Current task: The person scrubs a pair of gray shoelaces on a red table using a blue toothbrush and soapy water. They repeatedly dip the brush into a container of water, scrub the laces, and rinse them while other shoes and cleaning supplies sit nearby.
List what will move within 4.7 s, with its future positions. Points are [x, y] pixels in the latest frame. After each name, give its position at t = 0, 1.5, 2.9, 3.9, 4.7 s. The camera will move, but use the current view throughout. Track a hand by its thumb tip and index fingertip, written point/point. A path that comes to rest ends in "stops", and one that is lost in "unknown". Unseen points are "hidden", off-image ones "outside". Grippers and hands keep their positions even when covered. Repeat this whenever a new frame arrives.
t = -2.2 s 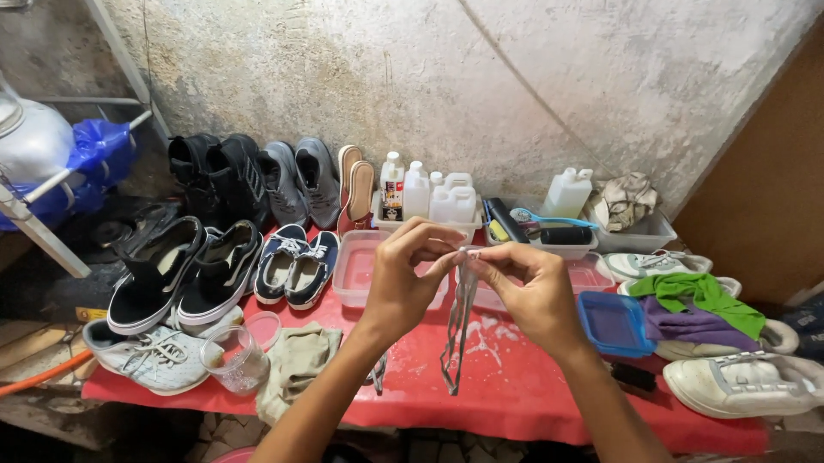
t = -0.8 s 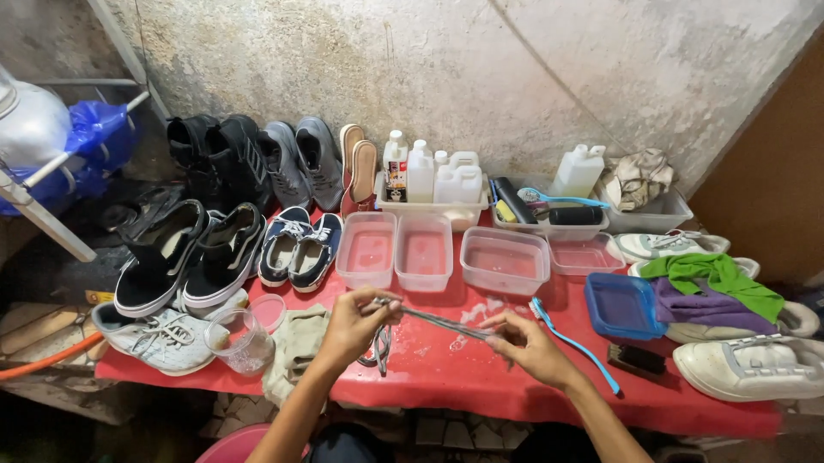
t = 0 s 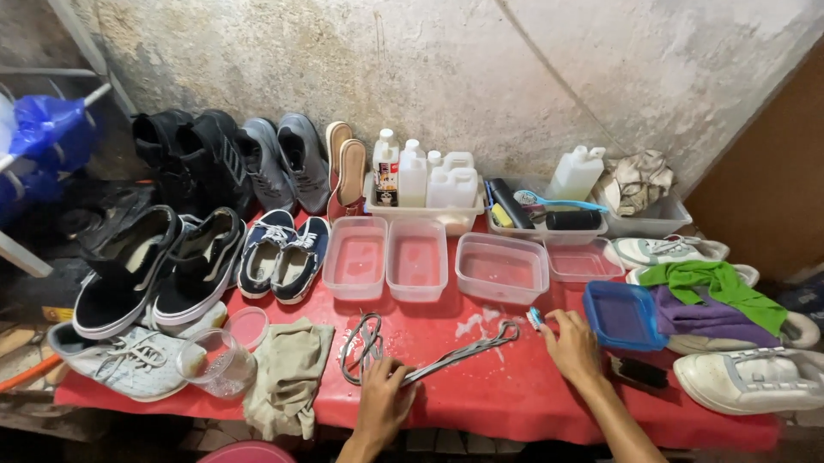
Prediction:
light blue scrub brush: [546, 328] [547, 261] [523, 382] stops
left hand: [419, 384]/[416, 371] [439, 370]/[434, 362] stops
right hand: [543, 326]/[547, 319] [510, 258]/[511, 249] [482, 352]/[481, 326] [471, 349]/[473, 324] [471, 351]/[473, 327]

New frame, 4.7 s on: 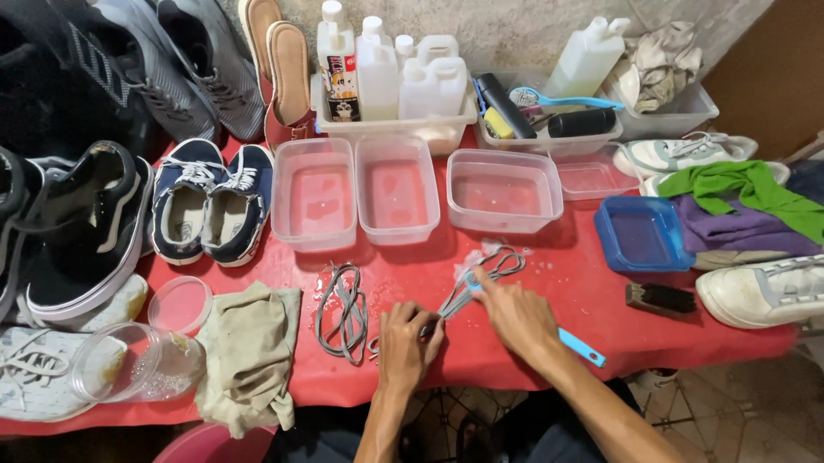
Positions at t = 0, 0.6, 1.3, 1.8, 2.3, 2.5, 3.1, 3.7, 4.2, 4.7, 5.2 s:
gray shoelace: [456, 300] [464, 287] [458, 293] [472, 282] [457, 294] [458, 292] [452, 292] [448, 293] [444, 294] [458, 307] [470, 306]
light blue scrub brush: [538, 324] [528, 334] [546, 318] [522, 348] [566, 318] [550, 333] [550, 320] [533, 317] [524, 307] [569, 323] [616, 311]
left hand: [441, 322]/[437, 318] [441, 321]/[439, 318] [441, 320]/[438, 317] [442, 323]/[439, 320] [441, 323]/[437, 320] [442, 319]/[438, 319] [430, 328]/[432, 322] stops
right hand: [475, 297]/[475, 266] [464, 309]/[463, 275] [481, 287]/[485, 257] [449, 326]/[445, 292] [492, 282]/[494, 253] [472, 301]/[470, 267] [481, 287]/[481, 257] [472, 290]/[473, 257] [461, 284]/[460, 254] [507, 296]/[502, 267] [546, 270]/[552, 241]

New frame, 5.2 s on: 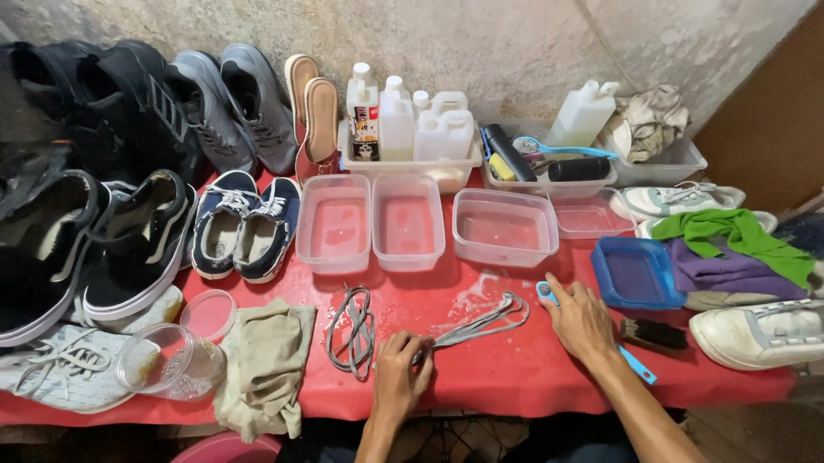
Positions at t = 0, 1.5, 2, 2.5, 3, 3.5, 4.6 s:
gray shoelace: [470, 329] [510, 326] [528, 320] [499, 325] [478, 355] stops
light blue scrub brush: [597, 334] [617, 347] [617, 347] [617, 347] [617, 347] [575, 325] [547, 218]
left hand: [430, 352]/[431, 340] [480, 341]/[484, 337] [519, 303]/[531, 295] [473, 317]/[479, 315] [463, 368]/[457, 352] [460, 365]/[450, 352] [456, 365]/[443, 355]
right hand: [544, 302]/[549, 275] [556, 321]/[556, 317] [537, 340]/[537, 332] [513, 338]/[502, 325] [554, 340]/[562, 321] [560, 322]/[565, 317] [549, 223]/[542, 227]

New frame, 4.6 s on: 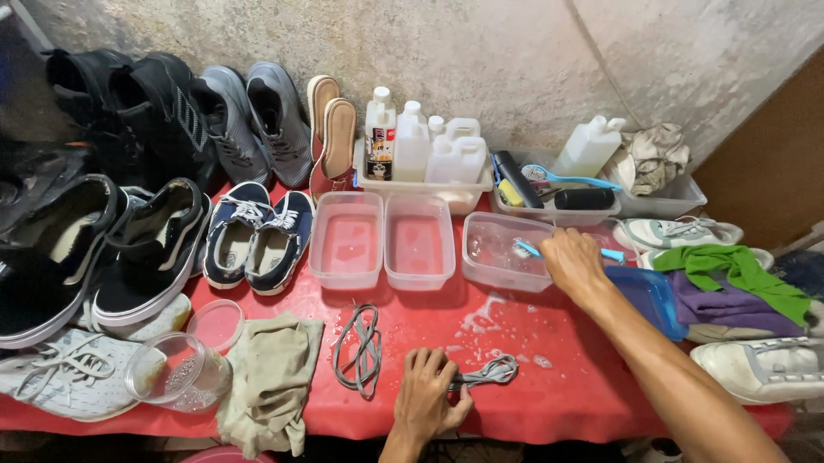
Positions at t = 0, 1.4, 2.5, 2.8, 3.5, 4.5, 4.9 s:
light blue scrub brush: [570, 252] [506, 428] [479, 373] [478, 379] [489, 368] [528, 371] [516, 368]
right hand: [557, 251]/[550, 254] [495, 417]/[481, 371] [507, 394]/[493, 369] [503, 406]/[482, 377] [514, 384]/[497, 356] [537, 375]/[525, 356] [528, 370]/[516, 334]

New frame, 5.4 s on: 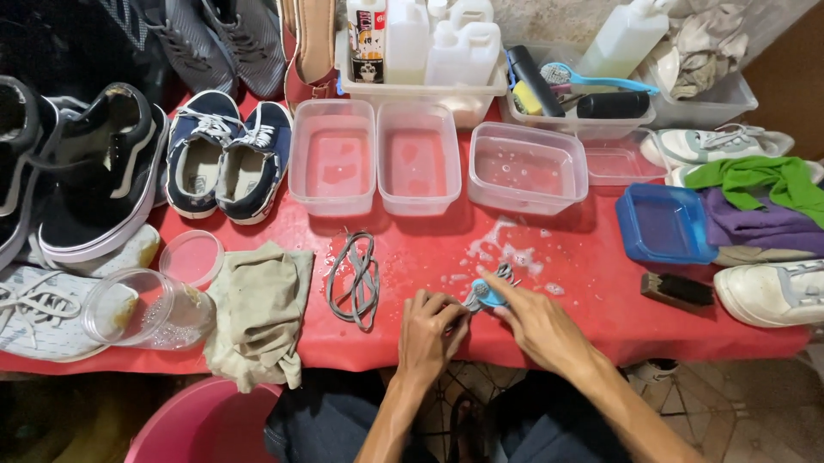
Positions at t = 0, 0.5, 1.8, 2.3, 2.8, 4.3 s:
light blue scrub brush: [525, 320] [543, 339] [569, 314] [567, 310] [551, 324] [573, 314]
right hand: [499, 310]/[483, 276] [474, 309]/[473, 279] [495, 288]/[489, 268] [489, 285]/[487, 256] [476, 312]/[465, 278] [495, 284]/[498, 247]

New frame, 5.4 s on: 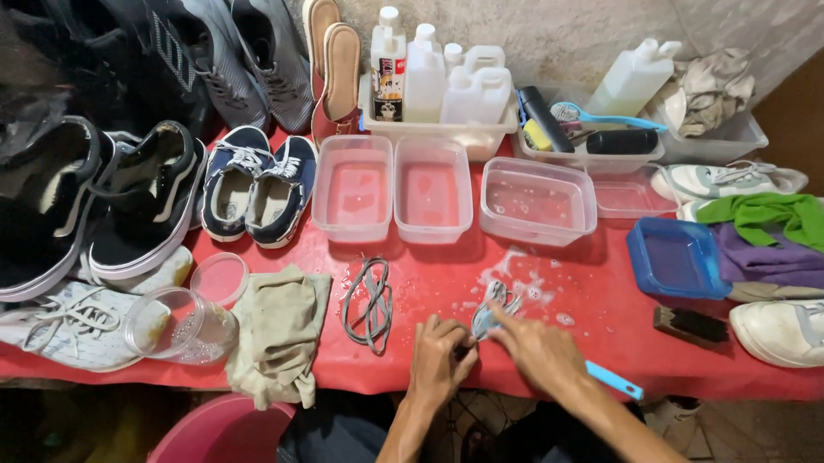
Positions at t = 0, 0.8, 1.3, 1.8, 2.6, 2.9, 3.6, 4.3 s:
light blue scrub brush: [564, 356] [563, 359] [587, 344] [566, 360] [576, 344] [577, 331] [574, 313] [611, 329]
right hand: [490, 334]/[488, 298] [488, 339]/[484, 301] [514, 308]/[517, 280] [489, 336]/[486, 301] [497, 319]/[494, 281] [501, 311]/[502, 273] [497, 304]/[489, 273] [532, 310]/[527, 282]

